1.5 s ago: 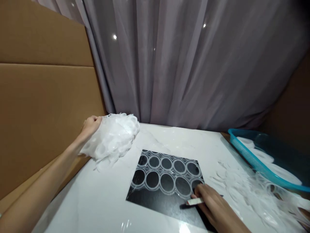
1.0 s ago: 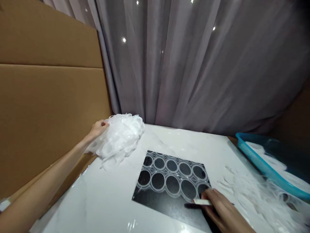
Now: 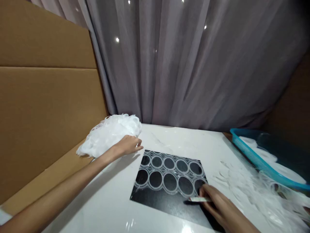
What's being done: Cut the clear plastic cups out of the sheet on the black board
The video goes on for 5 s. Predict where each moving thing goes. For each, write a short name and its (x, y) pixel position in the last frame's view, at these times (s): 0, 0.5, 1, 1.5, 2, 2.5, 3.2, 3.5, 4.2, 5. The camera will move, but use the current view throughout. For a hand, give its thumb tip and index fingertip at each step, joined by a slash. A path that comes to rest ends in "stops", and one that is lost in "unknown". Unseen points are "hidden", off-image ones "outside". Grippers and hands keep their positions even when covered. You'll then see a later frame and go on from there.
white craft knife: (201, 199) (202, 199) (203, 198) (184, 187) (184, 195) (184, 194) (183, 182) (185, 177) (184, 181) (184, 179)
clear plastic ring: hidden hidden hidden (164, 192) (164, 188) (167, 189) (168, 182) (171, 183) (169, 184) (168, 182)
left hand: (143, 147)/(139, 146) (144, 144)/(141, 141) (144, 137)/(142, 135) (168, 178)/(165, 183) (166, 175)/(165, 179) (167, 177)/(167, 180) (162, 177)/(163, 168) (168, 180)/(170, 177) (165, 171)/(169, 179) (164, 171)/(169, 179)
right hand: (201, 197)/(202, 201) (202, 198)/(203, 200) (205, 197)/(205, 200) (175, 188)/(172, 177) (169, 190)/(169, 188) (172, 183)/(173, 188) (172, 181)/(172, 190) (176, 175)/(176, 184) (176, 178)/(175, 175) (177, 176)/(176, 185)

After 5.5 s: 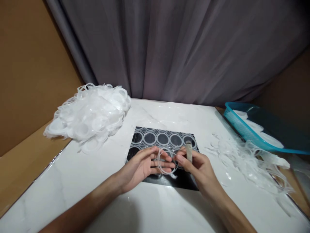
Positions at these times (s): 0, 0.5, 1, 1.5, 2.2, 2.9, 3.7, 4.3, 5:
white craft knife: (189, 154) (196, 155) (202, 153) (201, 152) (199, 151) (197, 156) (177, 168) (178, 179) (177, 175)
clear plastic ring: (167, 161) (169, 164) (173, 167) (172, 166) (170, 164) (169, 164) (161, 165) (160, 172) (159, 174)
left hand: (157, 146)/(166, 156) (162, 159)/(166, 163) (167, 165)/(170, 169) (162, 156)/(167, 165) (156, 151)/(164, 161) (153, 145)/(163, 161) (156, 157)/(145, 167) (158, 160)/(145, 165) (158, 161)/(148, 167)
right hand: (177, 156)/(175, 160) (182, 157)/(179, 161) (185, 156)/(185, 165) (191, 150)/(177, 158) (190, 154)/(177, 156) (180, 161)/(179, 163) (168, 166)/(169, 165) (165, 173)/(163, 167) (165, 172)/(167, 167)

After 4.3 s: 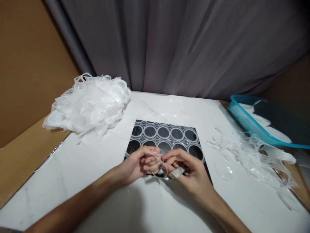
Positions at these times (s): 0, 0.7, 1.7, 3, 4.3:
white craft knife: (178, 172) (177, 168) (179, 173) (189, 148) (196, 149)
clear plastic ring: (159, 165) (158, 167) (159, 166) (165, 156) (169, 158)
left hand: (158, 153)/(145, 158) (157, 154)/(147, 159) (158, 154)/(147, 159) (158, 144)/(155, 155) (153, 139)/(163, 151)
right hand: (164, 165)/(163, 160) (164, 165)/(166, 160) (161, 165)/(161, 160) (174, 156)/(171, 147) (178, 151)/(176, 147)

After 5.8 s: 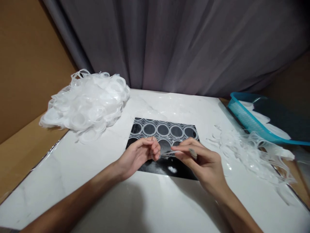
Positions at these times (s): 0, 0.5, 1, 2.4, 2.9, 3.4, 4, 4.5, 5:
white craft knife: (192, 153) (179, 160) (178, 157) (185, 149) (187, 143) (183, 143) (179, 145) (178, 145) (172, 146)
clear plastic ring: (167, 153) (164, 158) (162, 156) (164, 152) (167, 151) (166, 153) (166, 156) (164, 157) (163, 162)
left hand: (154, 142)/(153, 149) (151, 145)/(143, 150) (151, 148)/(143, 154) (155, 140)/(163, 149) (157, 139)/(171, 143) (161, 142)/(173, 158) (161, 143)/(177, 162) (172, 168)/(157, 166) (162, 152)/(155, 165)
right hand: (177, 153)/(173, 148) (166, 156)/(163, 150) (166, 155)/(163, 147) (173, 149)/(172, 149) (178, 144)/(175, 145) (175, 146)/(172, 149) (172, 148)/(173, 155) (172, 146)/(171, 153) (166, 160)/(163, 140)

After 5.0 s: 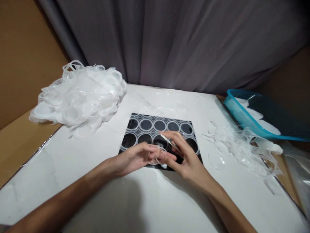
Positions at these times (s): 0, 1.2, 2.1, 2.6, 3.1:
white craft knife: (168, 140) (191, 135) (182, 135) (183, 135) (185, 134)
clear plastic ring: (159, 156) (177, 143) (170, 146) (168, 148) (167, 145)
left hand: (158, 147)/(151, 159) (139, 119)/(163, 128) (168, 154)/(172, 152) (161, 140)/(170, 145) (159, 138)/(166, 141)
right hand: (162, 155)/(159, 135) (182, 133)/(179, 135) (174, 139)/(173, 148) (175, 135)/(173, 148) (177, 135)/(169, 138)

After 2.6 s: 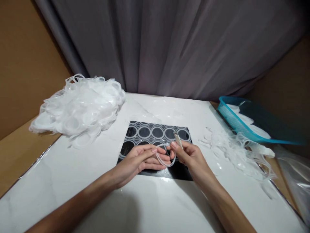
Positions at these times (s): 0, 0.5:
right hand: (172, 142)/(170, 155) (173, 142)/(167, 145)

